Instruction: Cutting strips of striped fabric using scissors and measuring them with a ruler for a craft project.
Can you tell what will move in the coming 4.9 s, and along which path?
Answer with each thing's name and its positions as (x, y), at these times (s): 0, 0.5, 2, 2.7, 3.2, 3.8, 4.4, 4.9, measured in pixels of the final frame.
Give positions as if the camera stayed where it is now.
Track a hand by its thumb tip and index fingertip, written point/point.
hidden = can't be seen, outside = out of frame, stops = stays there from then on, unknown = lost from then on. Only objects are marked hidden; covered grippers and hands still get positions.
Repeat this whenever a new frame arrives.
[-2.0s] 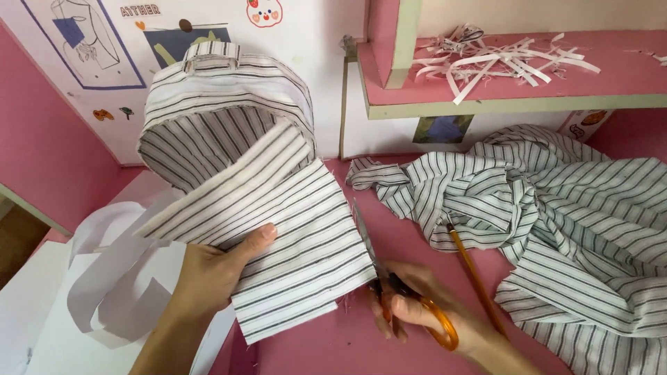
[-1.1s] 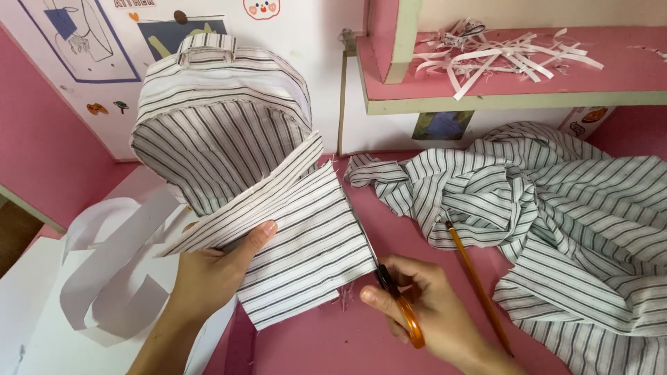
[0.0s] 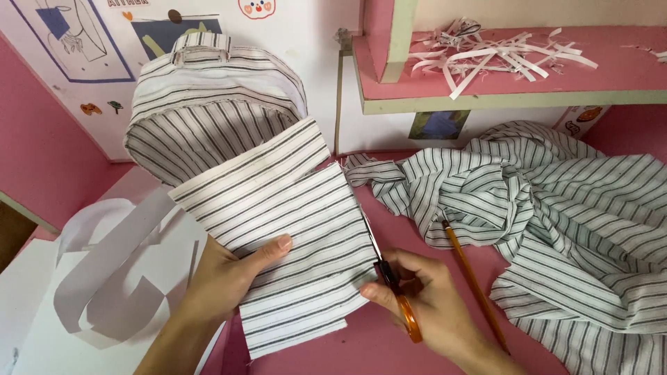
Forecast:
cut piece of striped fabric: (281, 231) (294, 242) (272, 220) (287, 230) (286, 231) (288, 230) (275, 219) (314, 263)
orange-handled scissors: (384, 269) (386, 266) (387, 268) (387, 275) (385, 274) (386, 275) (414, 243) (425, 233)
left hand: (291, 240)/(287, 218) (297, 250)/(296, 224) (279, 228)/(268, 195) (271, 232)/(276, 260) (273, 228)/(279, 237) (273, 227)/(279, 238) (278, 231)/(279, 218) (308, 254)/(311, 226)
right hand: (360, 288)/(361, 278) (376, 289)/(363, 270) (378, 286)/(381, 297) (373, 294)/(382, 299) (371, 297)/(377, 289) (365, 292)/(380, 295) (382, 271)/(383, 234) (395, 247)/(400, 231)

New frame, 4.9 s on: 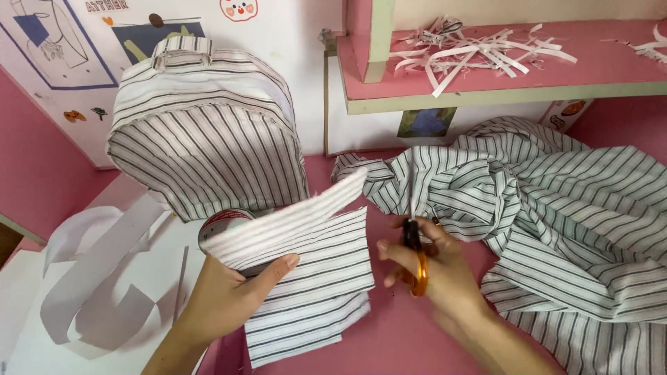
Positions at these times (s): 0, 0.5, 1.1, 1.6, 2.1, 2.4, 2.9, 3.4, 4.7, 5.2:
cut piece of striped fabric: (300, 266) (295, 259) (310, 228) (307, 262) (215, 201) (208, 186) (235, 194) (245, 183) (226, 182) (246, 190)
orange-handled scissors: (412, 231) (417, 228) (406, 236) (409, 239) (375, 259) (368, 273) (369, 267) (371, 260) (371, 265) (372, 266)
left hand: (294, 257)/(297, 229) (295, 258)/(296, 225) (324, 284)/(324, 271) (307, 263)/(314, 264) (262, 229)/(246, 246) (259, 225)/(244, 243) (269, 230)/(256, 247) (286, 237)/(274, 228) (271, 226)/(249, 256) (281, 231)/(244, 295)
right hand: (381, 247)/(387, 231) (385, 237)/(393, 228) (368, 261)/(385, 254) (369, 268)/(374, 231) (365, 277)/(344, 262) (352, 296)/(336, 275) (342, 296)/(358, 278) (345, 277)/(371, 251) (356, 282)/(346, 277) (350, 281)/(351, 285)

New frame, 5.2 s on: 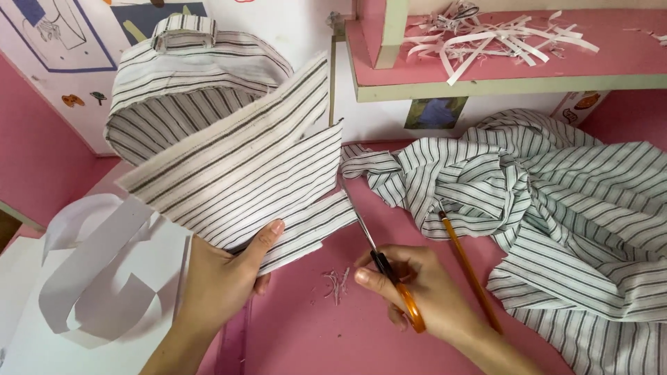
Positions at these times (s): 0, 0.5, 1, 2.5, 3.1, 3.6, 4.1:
cut piece of striped fabric: (250, 179) (254, 181) (252, 178) (247, 170) (220, 170) (197, 179) (159, 178)
orange-handled scissors: (379, 260) (379, 262) (378, 264) (378, 258) (380, 258) (386, 235) (384, 237)
left hand: (286, 223)/(247, 288) (284, 221)/(254, 269) (282, 221)/(247, 267) (282, 221)/(239, 272) (202, 207)/(191, 233) (147, 190)/(122, 236) (88, 172)/(81, 176)
right hand: (357, 275)/(358, 280) (353, 276)/(360, 285) (352, 278)/(359, 286) (351, 279)/(390, 283) (399, 267)/(385, 243) (403, 256)/(397, 220) (401, 259)/(400, 226)

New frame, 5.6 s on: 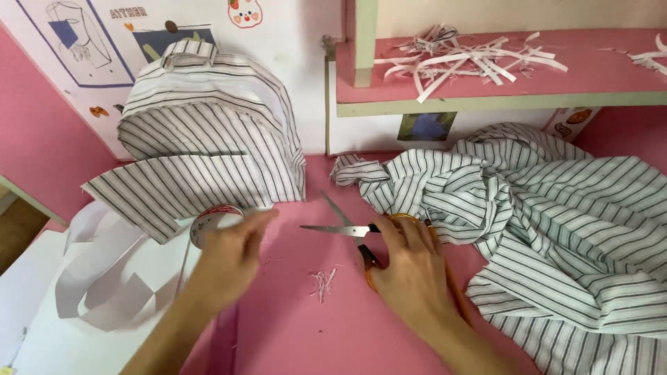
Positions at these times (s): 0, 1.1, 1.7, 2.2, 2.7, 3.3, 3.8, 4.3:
orange-handled scissors: (361, 231) (384, 207) (366, 220) (379, 211) (391, 226) (397, 230) stops
small bunch of thread trimmings: (322, 283) (322, 283) (322, 283) (322, 283) (322, 283) (324, 350) outside outside
left hand: (259, 235)/(278, 217) (351, 246)/(368, 239) (346, 225)/(348, 223) (282, 220)/(287, 219) (312, 271)/(326, 261) (356, 318)/(342, 352) (328, 300)/(340, 330) outside
right hand: (369, 254)/(374, 218) (398, 236)/(401, 199) (386, 250)/(380, 199) (391, 245)/(395, 196) (395, 252)/(405, 222) unknown

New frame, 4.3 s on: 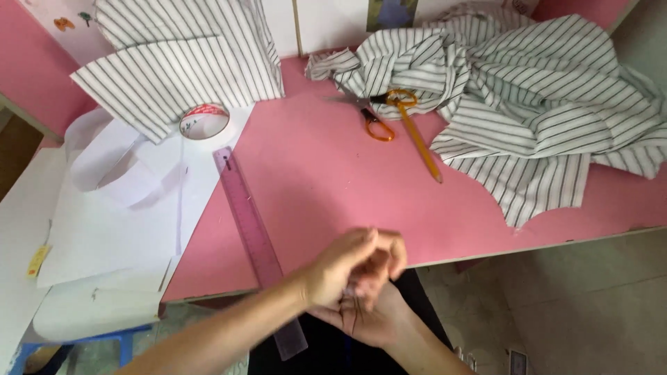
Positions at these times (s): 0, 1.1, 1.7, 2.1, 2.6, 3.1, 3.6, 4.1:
small bunch of thread trimmings: (352, 296) (377, 306) hidden hidden hidden hidden hidden hidden
left hand: (372, 235)/(390, 283) (382, 244)/(414, 298) (220, 201)/(229, 186) (240, 212)/(244, 189) (208, 198)/(215, 173) (213, 237)/(214, 213) (174, 308)/(170, 250) (265, 244)/(272, 209)
right hand: (340, 271)/(306, 278) (365, 269)/(331, 276) (395, 269)/(403, 293) (516, 12)/(514, 5) outside (247, 210)/(237, 190) (264, 229)/(247, 196) (266, 302)/(257, 255)

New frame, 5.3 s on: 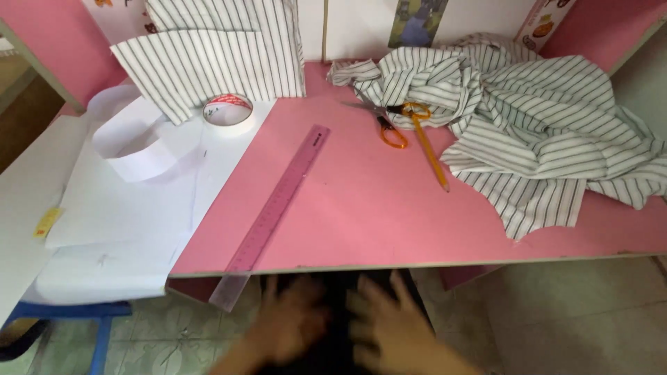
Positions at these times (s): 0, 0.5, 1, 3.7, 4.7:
left hand: (316, 318)/(327, 303) (298, 330)/(309, 307) (267, 340)/(223, 344) outside (276, 90)/(272, 86)
right hand: (356, 342)/(354, 327) (378, 328)/(364, 309) (450, 335)/(427, 306) (501, 18)/outside (370, 126)/(370, 106)

